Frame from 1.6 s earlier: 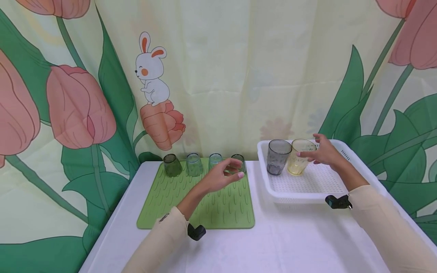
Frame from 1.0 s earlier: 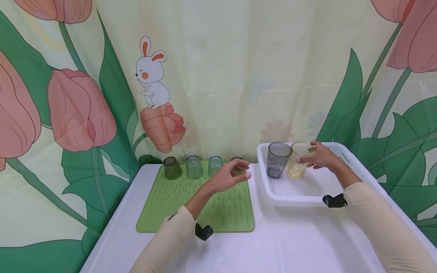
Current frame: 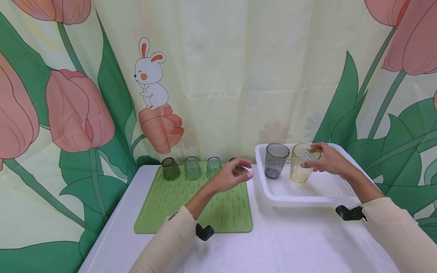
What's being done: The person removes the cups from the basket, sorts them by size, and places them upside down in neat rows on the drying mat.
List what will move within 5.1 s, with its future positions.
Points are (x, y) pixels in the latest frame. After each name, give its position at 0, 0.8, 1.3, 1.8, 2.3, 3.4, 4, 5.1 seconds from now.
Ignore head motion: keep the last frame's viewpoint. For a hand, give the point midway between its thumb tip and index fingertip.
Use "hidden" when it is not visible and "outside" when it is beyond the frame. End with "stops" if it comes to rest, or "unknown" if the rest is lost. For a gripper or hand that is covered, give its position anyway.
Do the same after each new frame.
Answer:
tall yellow translucent cup: (303, 163) (278, 177) (265, 186) (261, 189) (262, 190) (255, 192) (249, 189) (228, 186)
left hand: (255, 170) (265, 174) (266, 179) (263, 179) (262, 177) (241, 186) (231, 188) (203, 199)
right hand: (309, 156) (284, 171) (271, 182) (266, 192) (254, 213) (273, 200) (270, 192) (244, 177)

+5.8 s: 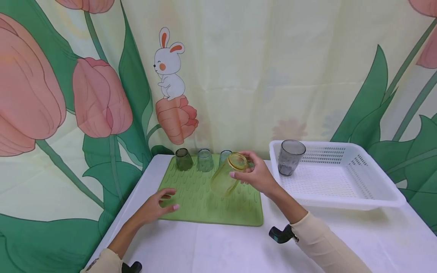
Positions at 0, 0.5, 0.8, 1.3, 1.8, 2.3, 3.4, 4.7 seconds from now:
tall yellow translucent cup: (228, 175) (219, 177) (213, 177) (199, 174) (185, 174) (178, 174) stops
left hand: (179, 200) (168, 204) (164, 207) (164, 209) (163, 209) (164, 209) (164, 210) (165, 207)
right hand: (237, 165) (226, 165) (216, 165) (198, 161) (184, 161) (177, 165) (184, 165) (225, 178)

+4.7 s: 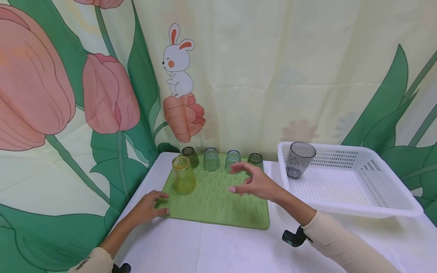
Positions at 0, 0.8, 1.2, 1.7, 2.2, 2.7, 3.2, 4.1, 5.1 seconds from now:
tall gray translucent cup: (299, 160) (299, 160) (299, 160) (299, 160) (299, 160) (301, 160) (302, 165) (302, 163) (288, 172)
left hand: (171, 205) (204, 198) (222, 191) (241, 178) (258, 170) (267, 163) (275, 160) (287, 152) (287, 163)
right hand: (233, 179) (272, 179) (296, 162) (312, 151) (310, 152) (307, 154) (307, 158) (304, 155) (295, 168)

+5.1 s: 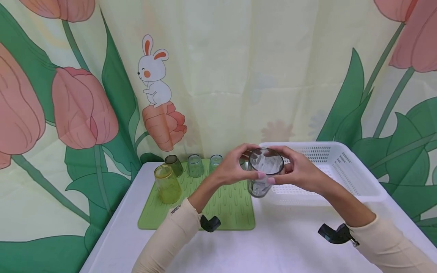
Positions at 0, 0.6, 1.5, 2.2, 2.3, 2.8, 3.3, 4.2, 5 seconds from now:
tall gray translucent cup: (263, 171) (263, 173) (262, 172) (262, 173) (262, 173) (259, 172) (254, 172) (227, 169) (204, 176)
left hand: (264, 162) (263, 158) (250, 157) (247, 168) (246, 168) (243, 169) (237, 169) (204, 195) (176, 213)
right hand: (271, 166) (265, 187) (272, 190) (281, 177) (281, 176) (278, 175) (275, 168) (236, 160) (207, 167)

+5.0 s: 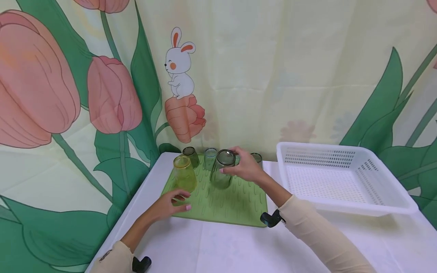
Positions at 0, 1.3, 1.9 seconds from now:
tall gray translucent cup: (223, 169) (211, 174) (211, 174)
left hand: (192, 203) (171, 207) (171, 208)
right hand: (226, 162) (212, 166) (211, 165)

